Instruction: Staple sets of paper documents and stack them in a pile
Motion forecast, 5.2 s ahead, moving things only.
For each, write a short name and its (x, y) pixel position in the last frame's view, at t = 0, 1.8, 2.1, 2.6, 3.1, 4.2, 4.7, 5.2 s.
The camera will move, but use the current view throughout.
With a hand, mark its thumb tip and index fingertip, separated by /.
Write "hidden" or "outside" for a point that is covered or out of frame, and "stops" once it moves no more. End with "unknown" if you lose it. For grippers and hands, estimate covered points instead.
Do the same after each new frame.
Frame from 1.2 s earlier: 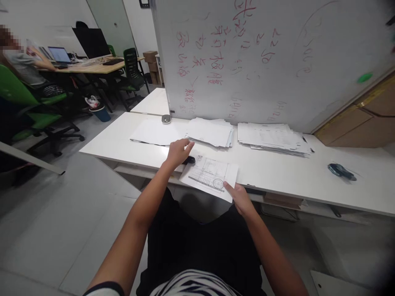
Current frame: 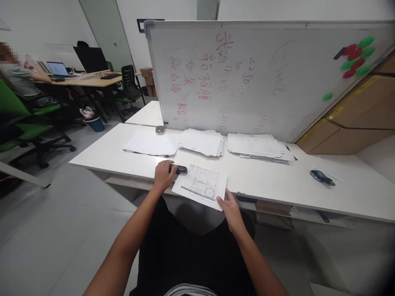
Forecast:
paper set with a technical drawing: (201, 186) hidden (251, 143) stops

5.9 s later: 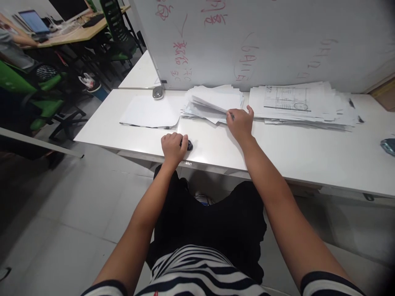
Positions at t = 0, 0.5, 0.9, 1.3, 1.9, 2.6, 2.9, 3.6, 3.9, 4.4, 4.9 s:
black stapler: (181, 145) (181, 145) (182, 146) (182, 145) (182, 146) (179, 139) (176, 139) stops
blank white paper set: (215, 100) (214, 103) (213, 105) (212, 106) (213, 107) (213, 118) (229, 137) (229, 155) (232, 167) (233, 160) (246, 150)
paper set with a printed table: hidden hidden hidden hidden hidden (209, 122) (218, 139) (223, 140) (229, 122) (218, 102) (209, 103)
left hand: (185, 136)/(183, 144) (185, 137)/(183, 144) (185, 137)/(183, 144) (184, 137)/(183, 144) (184, 138)/(183, 144) (188, 142)/(181, 132) (194, 139)/(187, 129) (200, 120)/(196, 124) (210, 106)/(206, 116) (207, 95)/(196, 92) (216, 142)/(212, 121)
right hand: (229, 113)/(223, 114) (225, 116)/(222, 117) (221, 118)/(220, 118) (223, 114)/(222, 117) (226, 119)/(222, 118) (244, 141)/(241, 139) (260, 157)/(254, 157) (257, 157)/(251, 158) (253, 167)/(251, 159) (250, 171)/(252, 160) (295, 160)/(290, 150)

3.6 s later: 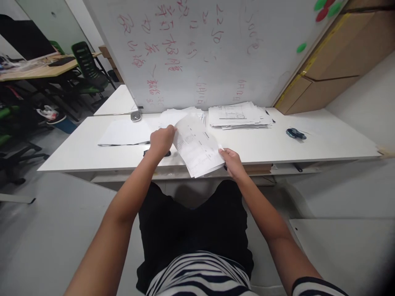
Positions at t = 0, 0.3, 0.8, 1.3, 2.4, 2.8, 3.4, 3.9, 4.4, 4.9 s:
blank white paper set: (201, 150) (204, 161) (205, 156) (209, 140) (200, 144) (203, 164) (190, 160) (187, 160) (188, 162) (192, 161)
paper set with a printed table: (196, 142) (197, 130) (187, 118) (183, 119) stops
left hand: (177, 129)/(174, 133) (182, 119)/(180, 126) (179, 113)/(170, 112) (190, 140)/(185, 128) (186, 147)/(184, 143) (172, 153)/(167, 143) (163, 155)/(160, 149) (167, 133)/(166, 139) (171, 134)/(168, 142) (159, 146)/(159, 148)
right hand: (220, 148)/(218, 152) (220, 156)/(219, 154) (219, 162)/(220, 155) (236, 140)/(233, 136) (215, 145)/(216, 141) (220, 167)/(219, 167) (204, 164)/(204, 164) (200, 163)/(201, 159) (200, 166)/(203, 160) (206, 162)/(206, 160)

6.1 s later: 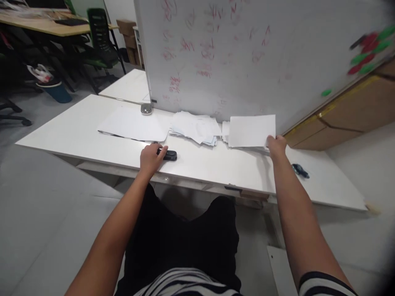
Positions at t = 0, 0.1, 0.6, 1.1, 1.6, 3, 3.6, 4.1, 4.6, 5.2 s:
blank white paper set: (243, 137) (246, 134) (251, 136) stops
paper set with a printed table: (196, 127) (196, 127) (196, 127) (196, 127) (196, 127) (196, 127) (196, 129) (201, 166) (200, 200) (210, 147)
left hand: (167, 147)/(163, 149) (166, 147)/(163, 149) (165, 146)/(163, 149) (164, 146)/(162, 148) (164, 146)/(162, 149) (164, 146)/(163, 149) (163, 146)/(162, 149) (156, 150)/(159, 146) (185, 195)/(183, 189) (192, 151)/(182, 139)

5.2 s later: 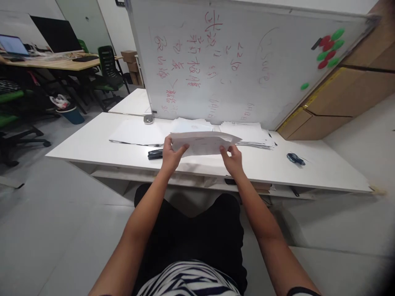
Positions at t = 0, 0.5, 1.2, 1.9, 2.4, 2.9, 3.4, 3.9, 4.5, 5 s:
black stapler: (158, 154) (158, 154) (158, 154) (163, 157) (163, 156) (163, 157) (164, 157) (163, 157) (164, 159) (166, 154)
paper set with a printed table: (204, 144) (200, 145) (206, 170) (206, 171) (193, 167) (193, 167) (191, 168) (191, 168) (196, 166) (217, 162)
left hand: (186, 146)/(177, 138) (185, 156)/(183, 152) (182, 173)/(176, 163) (170, 158)/(167, 153) (169, 159)/(167, 153) (169, 160)/(167, 154) (173, 140)/(169, 148) (177, 146)/(175, 147) (168, 160)/(166, 153) (169, 153)/(164, 153)
right hand: (222, 149)/(221, 150) (213, 154)/(214, 153) (222, 178)/(220, 175) (222, 178)/(220, 175) (207, 172)/(205, 170) (207, 171)/(206, 169) (207, 170)/(206, 168) (207, 168)/(206, 166) (216, 168)/(216, 167) (236, 170)/(236, 168)

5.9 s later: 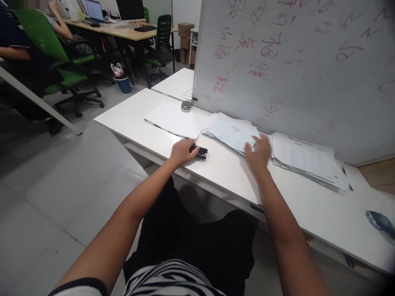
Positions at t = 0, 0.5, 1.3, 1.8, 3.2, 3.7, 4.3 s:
pale blue paper set with a red stamp: (233, 132) (233, 132) (233, 132) (233, 132) (240, 133) (239, 132) (233, 153)
left hand: (200, 148)/(197, 148) (205, 157)/(199, 149) (202, 152)/(196, 146) (202, 153)/(197, 146) (201, 152)/(196, 146) (202, 152)/(196, 146) (197, 147)/(192, 141)
right hand: (250, 145)/(256, 137) (238, 150)/(239, 143) (238, 151)/(241, 143) (237, 152)/(242, 142) (243, 148)/(243, 141) (244, 148)/(239, 146) (240, 175)/(237, 173)

